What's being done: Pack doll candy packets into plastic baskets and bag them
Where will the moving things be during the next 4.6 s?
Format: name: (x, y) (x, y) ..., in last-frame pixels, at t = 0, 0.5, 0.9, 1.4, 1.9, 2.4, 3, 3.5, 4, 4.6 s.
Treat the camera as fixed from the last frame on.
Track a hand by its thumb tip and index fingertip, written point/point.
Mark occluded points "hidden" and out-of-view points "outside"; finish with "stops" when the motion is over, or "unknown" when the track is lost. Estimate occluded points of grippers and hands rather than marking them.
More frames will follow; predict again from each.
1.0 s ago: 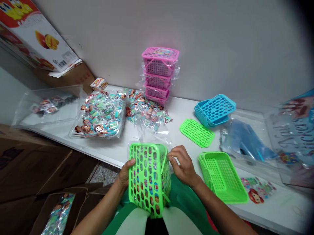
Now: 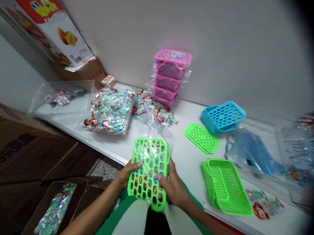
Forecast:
green lidded basket of candy: (149, 172) (152, 169) (151, 145) (149, 148) (150, 151) (149, 147) (149, 143) (143, 145) (154, 136) (152, 143)
clear plastic bag: (153, 144) (150, 149) (149, 137) (148, 140) (146, 145) (144, 141) (146, 137) (140, 140) (150, 130) (150, 140)
left hand: (143, 165)/(151, 158) (143, 173)/(147, 165) (147, 147)/(147, 144) (146, 152)/(146, 150) (139, 151)/(138, 150) (141, 146)/(139, 144) (141, 151)/(128, 146) (174, 161)/(176, 149) unknown
right hand: (158, 173)/(166, 152) (161, 172)/(164, 155) (157, 146)/(157, 142) (155, 165)/(157, 147) (158, 156)/(159, 154) (157, 153)/(159, 147) (157, 152)/(161, 144) (159, 154)/(162, 144) (162, 148)/(161, 140) (160, 152)/(162, 146)

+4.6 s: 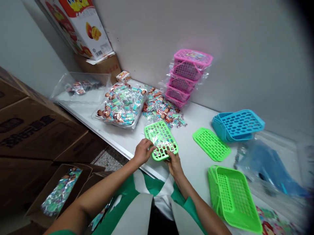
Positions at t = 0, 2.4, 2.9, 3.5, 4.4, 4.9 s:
pink cartoon label card: hidden hidden hidden hidden (289, 172) (282, 164)
left hand: (155, 146)/(153, 146) (161, 163)/(159, 160) (176, 163)/(173, 145) (170, 156)/(166, 155) (169, 153)/(165, 154) (170, 153)/(167, 153)

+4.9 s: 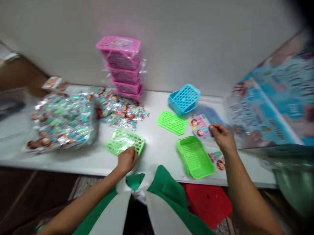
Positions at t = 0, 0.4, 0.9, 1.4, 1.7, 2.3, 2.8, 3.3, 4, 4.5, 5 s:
clear plastic bag: (126, 142) (122, 144) (120, 146) (120, 145) (119, 147) (120, 145) (121, 144) (121, 144) (122, 146) (124, 145) (125, 147)
pink cartoon label card: (201, 127) (143, 155) (129, 147) (124, 143) stops
left hand: (135, 153)/(133, 155) (134, 154)/(132, 155) (135, 155)/(134, 156) (135, 155)/(135, 156) (130, 155)/(128, 153) (130, 155)/(129, 156) (131, 156)/(130, 157) (126, 153)/(127, 152) (124, 151)/(127, 142) stops
right hand: (207, 129)/(205, 128) (145, 149)/(146, 150) (137, 149)/(140, 144) (137, 147)/(140, 138) (142, 151)/(142, 150) (132, 164)/(130, 154) (132, 162)/(127, 150) (128, 160)/(124, 148) (129, 158)/(128, 148) (144, 158)/(144, 157) (133, 166)/(135, 166)

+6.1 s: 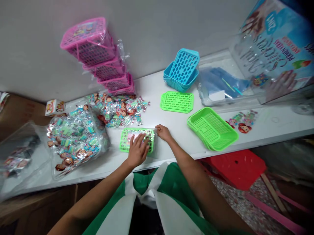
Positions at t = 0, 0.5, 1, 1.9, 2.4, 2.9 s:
right hand: (157, 131)/(155, 129) (157, 131)/(155, 128) (156, 131)/(157, 130) (152, 135)/(150, 138) (150, 139)/(150, 140) (155, 134)/(156, 137)

